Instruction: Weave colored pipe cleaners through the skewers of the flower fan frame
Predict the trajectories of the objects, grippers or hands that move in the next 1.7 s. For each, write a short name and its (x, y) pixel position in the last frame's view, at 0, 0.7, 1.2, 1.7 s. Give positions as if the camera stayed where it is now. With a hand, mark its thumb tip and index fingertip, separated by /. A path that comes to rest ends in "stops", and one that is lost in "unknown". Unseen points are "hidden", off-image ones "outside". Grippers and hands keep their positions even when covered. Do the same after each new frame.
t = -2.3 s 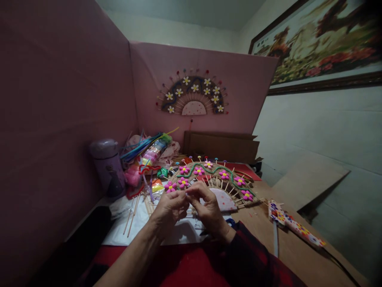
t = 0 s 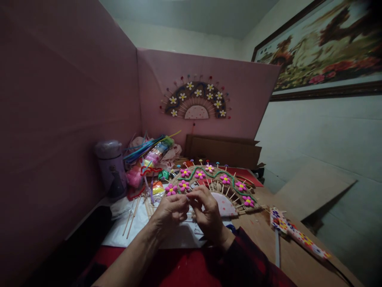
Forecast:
floral-patterned hot glue gun: (288, 227) (287, 223) (286, 222) (311, 213)
left hand: (189, 198)/(189, 202) (189, 195)/(188, 193) (187, 197)/(187, 191) (190, 198)/(189, 193)
right hand: (191, 199)/(187, 199) (253, 183)/(245, 182) (297, 236)/(284, 212) (301, 223)/(294, 216)

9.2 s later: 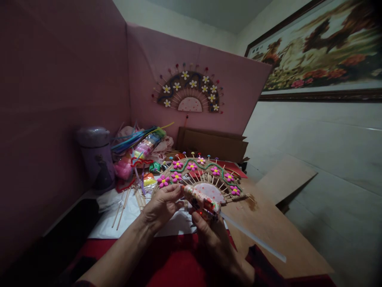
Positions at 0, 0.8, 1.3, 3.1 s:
floral-patterned hot glue gun: (204, 203) (209, 203) (212, 204) (212, 202)
right hand: (194, 213)/(187, 201) (201, 214)/(191, 202) (204, 212)/(195, 196) (204, 209)/(194, 194)

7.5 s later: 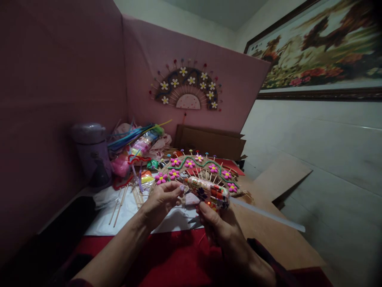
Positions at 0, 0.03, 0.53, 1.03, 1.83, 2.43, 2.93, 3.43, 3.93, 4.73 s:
floral-patterned hot glue gun: (209, 193) (210, 192) (223, 167) (264, 190) (257, 204) (260, 209) stops
small pale purple bead: (182, 188) (182, 188) (182, 188) (182, 187) (177, 181) (146, 161) (147, 167) (147, 170) (149, 174) (149, 174)
left hand: (185, 188)/(184, 190) (185, 188)/(184, 190) (185, 189)/(185, 190) (185, 188)/(184, 190) (179, 182)/(178, 183) (149, 160)/(147, 159) (152, 167)/(148, 167) (151, 172)/(147, 172) (151, 176)/(148, 176) (150, 176)/(149, 176)
right hand: (201, 204)/(197, 222) (202, 202)/(197, 221) (215, 176)/(207, 188) (263, 199)/(260, 199) (252, 204)/(249, 195) (177, 183)/(176, 184) (177, 187)/(177, 186) (179, 188)/(178, 190) stops

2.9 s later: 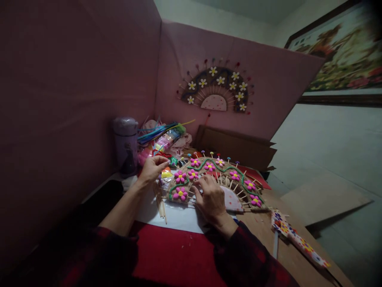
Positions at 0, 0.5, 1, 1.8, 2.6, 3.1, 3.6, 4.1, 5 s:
small pale purple bead: (169, 162) (168, 165) (169, 168) (169, 168) (170, 170) (166, 167) (170, 168) stops
left hand: (173, 162)/(169, 162) (172, 167)/(168, 166) (171, 171)/(168, 170) (170, 171)/(169, 170) (171, 172)/(170, 171) (169, 168)/(167, 167) (172, 169)/(169, 169) stops

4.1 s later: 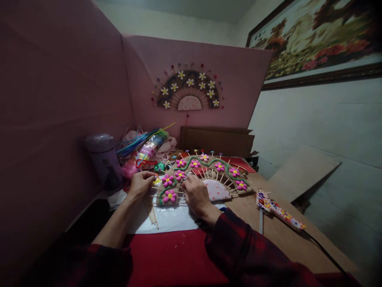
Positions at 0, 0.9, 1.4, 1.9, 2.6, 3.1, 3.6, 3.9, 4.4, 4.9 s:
left hand: (159, 176)/(157, 177) (158, 176)/(157, 177) (157, 176)/(157, 176) (156, 175)/(156, 175) (157, 176)/(158, 175) (157, 176)/(157, 176) (154, 175)/(155, 173) (133, 166)/(132, 173) (125, 167)/(127, 168) (139, 186)/(140, 185)

